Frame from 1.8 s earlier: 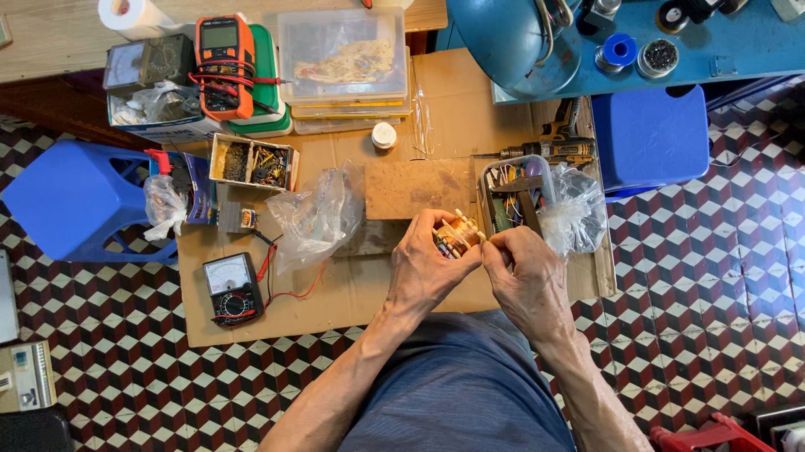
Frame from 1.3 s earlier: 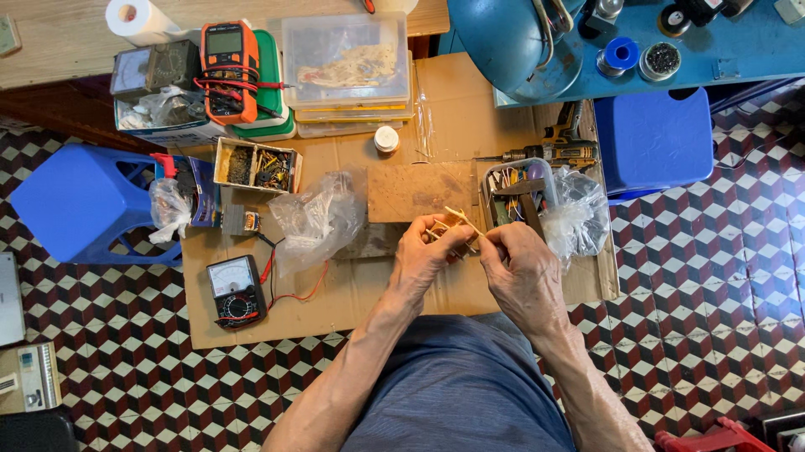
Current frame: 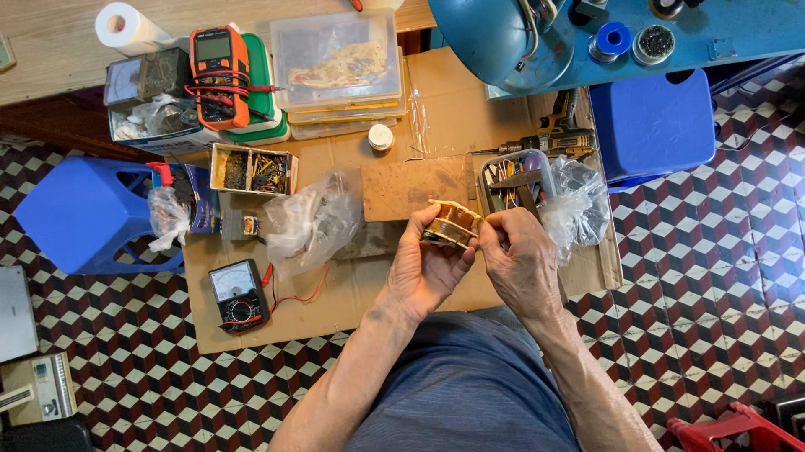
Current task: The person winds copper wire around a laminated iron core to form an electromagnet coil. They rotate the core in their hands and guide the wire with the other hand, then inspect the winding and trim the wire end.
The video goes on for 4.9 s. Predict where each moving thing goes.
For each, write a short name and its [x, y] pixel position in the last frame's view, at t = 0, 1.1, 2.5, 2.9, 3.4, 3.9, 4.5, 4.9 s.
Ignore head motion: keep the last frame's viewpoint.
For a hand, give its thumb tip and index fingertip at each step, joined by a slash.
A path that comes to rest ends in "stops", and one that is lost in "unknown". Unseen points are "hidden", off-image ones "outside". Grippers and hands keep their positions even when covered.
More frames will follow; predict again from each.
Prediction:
plastic bobbin wound with copper wire: [453, 225] [477, 274] [444, 217] [447, 214] [455, 221] [458, 230] [458, 228] [465, 229]
left hand: [432, 208]/[454, 213] [490, 286]/[488, 266] [464, 226]/[438, 195] [469, 222]/[440, 194] [470, 223]/[454, 205] [446, 213]/[458, 219] [480, 236]/[445, 206] [483, 231]/[452, 207]
right hand: [483, 224]/[489, 226] [492, 198]/[500, 204] [502, 257]/[505, 260] [496, 253]/[500, 258] [497, 244]/[500, 251] [487, 232]/[489, 237] [484, 237]/[481, 220] [484, 224]/[467, 210]

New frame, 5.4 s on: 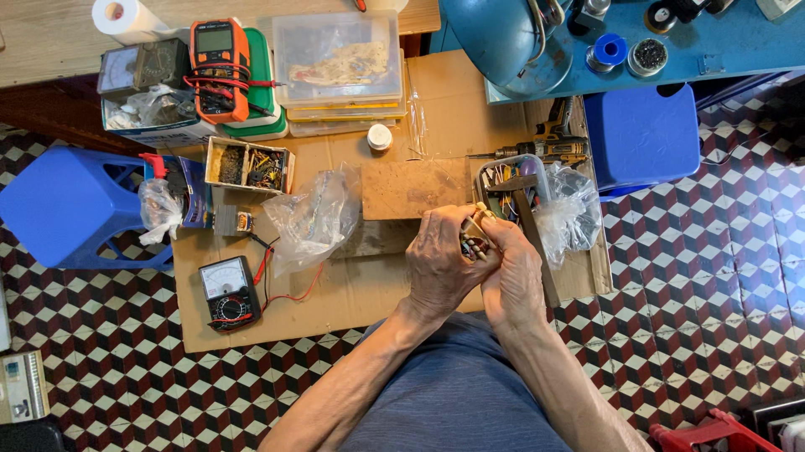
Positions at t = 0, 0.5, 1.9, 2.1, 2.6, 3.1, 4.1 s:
plastic bobbin wound with copper wire: [475, 234] [417, 210] [423, 209] [416, 209] [404, 212] [408, 220] [446, 239]
left hand: [497, 236]/[470, 211] [428, 201]/[424, 190] [396, 191]/[428, 193] [389, 192]/[427, 195] [375, 199]/[421, 200] [377, 202]/[434, 207] [462, 252]/[443, 212]
right hand: [497, 222]/[490, 214] [492, 205]/[480, 182] [461, 202]/[455, 202] [460, 198]/[454, 198] [444, 202]/[438, 202] [447, 200]/[440, 199] [476, 239]/[480, 240]

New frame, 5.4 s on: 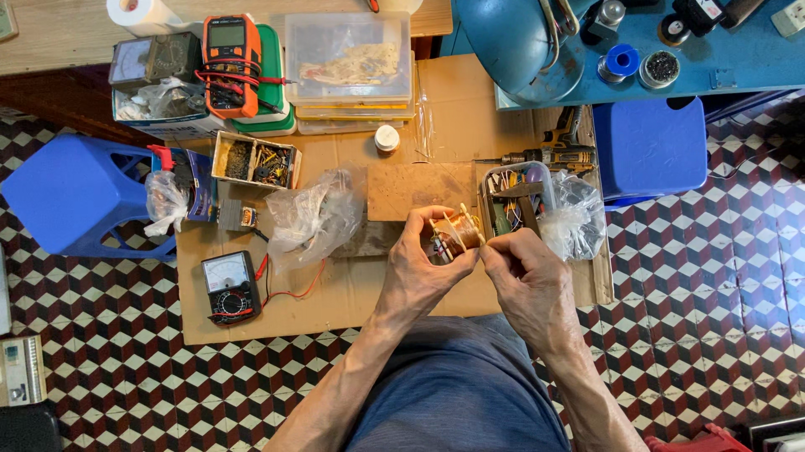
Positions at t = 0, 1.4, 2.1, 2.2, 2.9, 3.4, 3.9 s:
plastic bobbin wound with copper wire: [453, 235] [449, 226] [449, 229] [448, 230] [464, 268] [456, 250] [463, 253]
left hand: [476, 251]/[447, 212] [426, 218]/[448, 218] [420, 217]/[461, 225] [418, 219]/[461, 226] [469, 296]/[457, 239] [466, 273]/[444, 229] [466, 272]/[451, 234]
right hand: [486, 250]/[487, 253] [478, 240]/[474, 240] [480, 231]/[474, 233] [481, 231]/[474, 230] [491, 230]/[489, 229] [493, 245]/[494, 247] [497, 253]/[499, 258]

